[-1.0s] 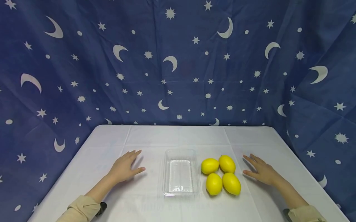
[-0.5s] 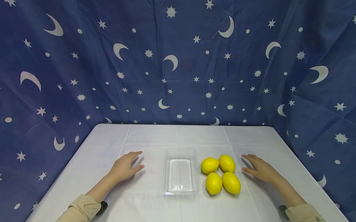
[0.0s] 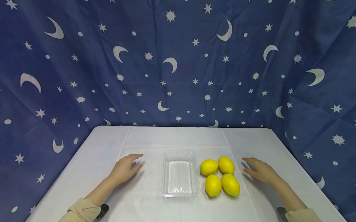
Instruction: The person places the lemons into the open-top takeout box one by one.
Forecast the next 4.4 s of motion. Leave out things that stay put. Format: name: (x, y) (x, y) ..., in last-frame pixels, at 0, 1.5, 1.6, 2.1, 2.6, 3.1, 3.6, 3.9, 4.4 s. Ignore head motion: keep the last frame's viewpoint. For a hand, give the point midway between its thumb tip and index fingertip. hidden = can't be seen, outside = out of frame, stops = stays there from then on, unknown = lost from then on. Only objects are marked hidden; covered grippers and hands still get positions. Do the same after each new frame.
left hand: (142, 159) (152, 161) (153, 164) (159, 174) (161, 175) stops
right hand: (242, 165) (234, 164) (233, 167) (229, 174) (227, 177) (226, 179) (226, 179) (227, 178) (225, 173)

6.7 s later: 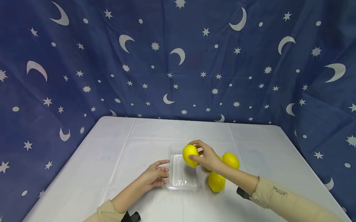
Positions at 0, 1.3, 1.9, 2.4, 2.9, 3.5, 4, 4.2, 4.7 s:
yellow lemon: (191, 155) (180, 158) stops
right hand: (188, 151) (176, 154) (178, 154) (179, 153) (182, 152) (186, 153) (192, 149) (199, 147) (215, 147)

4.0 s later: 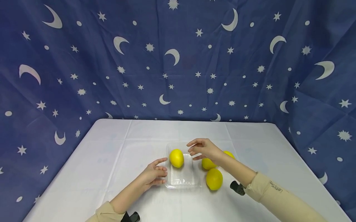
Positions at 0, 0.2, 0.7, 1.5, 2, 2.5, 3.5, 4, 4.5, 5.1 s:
right hand: (189, 148) (195, 146) (211, 146) (230, 139) (231, 141) (229, 147) (225, 155) (226, 154) (227, 152) (225, 148)

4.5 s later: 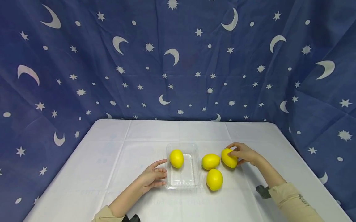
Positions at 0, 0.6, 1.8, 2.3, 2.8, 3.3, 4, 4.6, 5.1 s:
yellow lemon: (229, 158) (227, 154) (210, 147) (201, 148) (193, 152) (190, 154) (189, 156) stops
right hand: (227, 152) (225, 148) (208, 141) (199, 141) (191, 145) (187, 149) (187, 155) stops

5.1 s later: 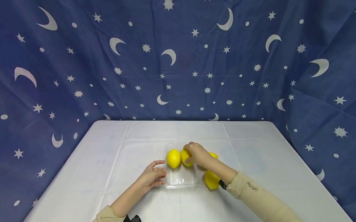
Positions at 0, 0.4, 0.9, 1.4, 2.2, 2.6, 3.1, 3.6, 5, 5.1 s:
right hand: (184, 156) (184, 155) (185, 154) (188, 155) (197, 161) (203, 167) (209, 172) (208, 174) stops

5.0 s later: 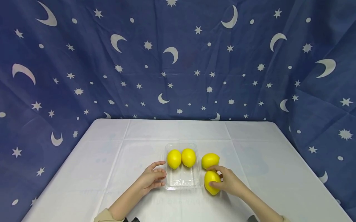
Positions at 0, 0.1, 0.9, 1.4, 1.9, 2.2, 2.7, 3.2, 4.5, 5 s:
yellow lemon: (212, 183) (212, 183) (213, 177) (207, 173) (201, 171) (196, 171) (189, 172) (183, 173) (177, 177) (177, 177)
right hand: (207, 178) (207, 177) (209, 171) (203, 168) (197, 165) (192, 165) (184, 166) (178, 168) (174, 173) (172, 174)

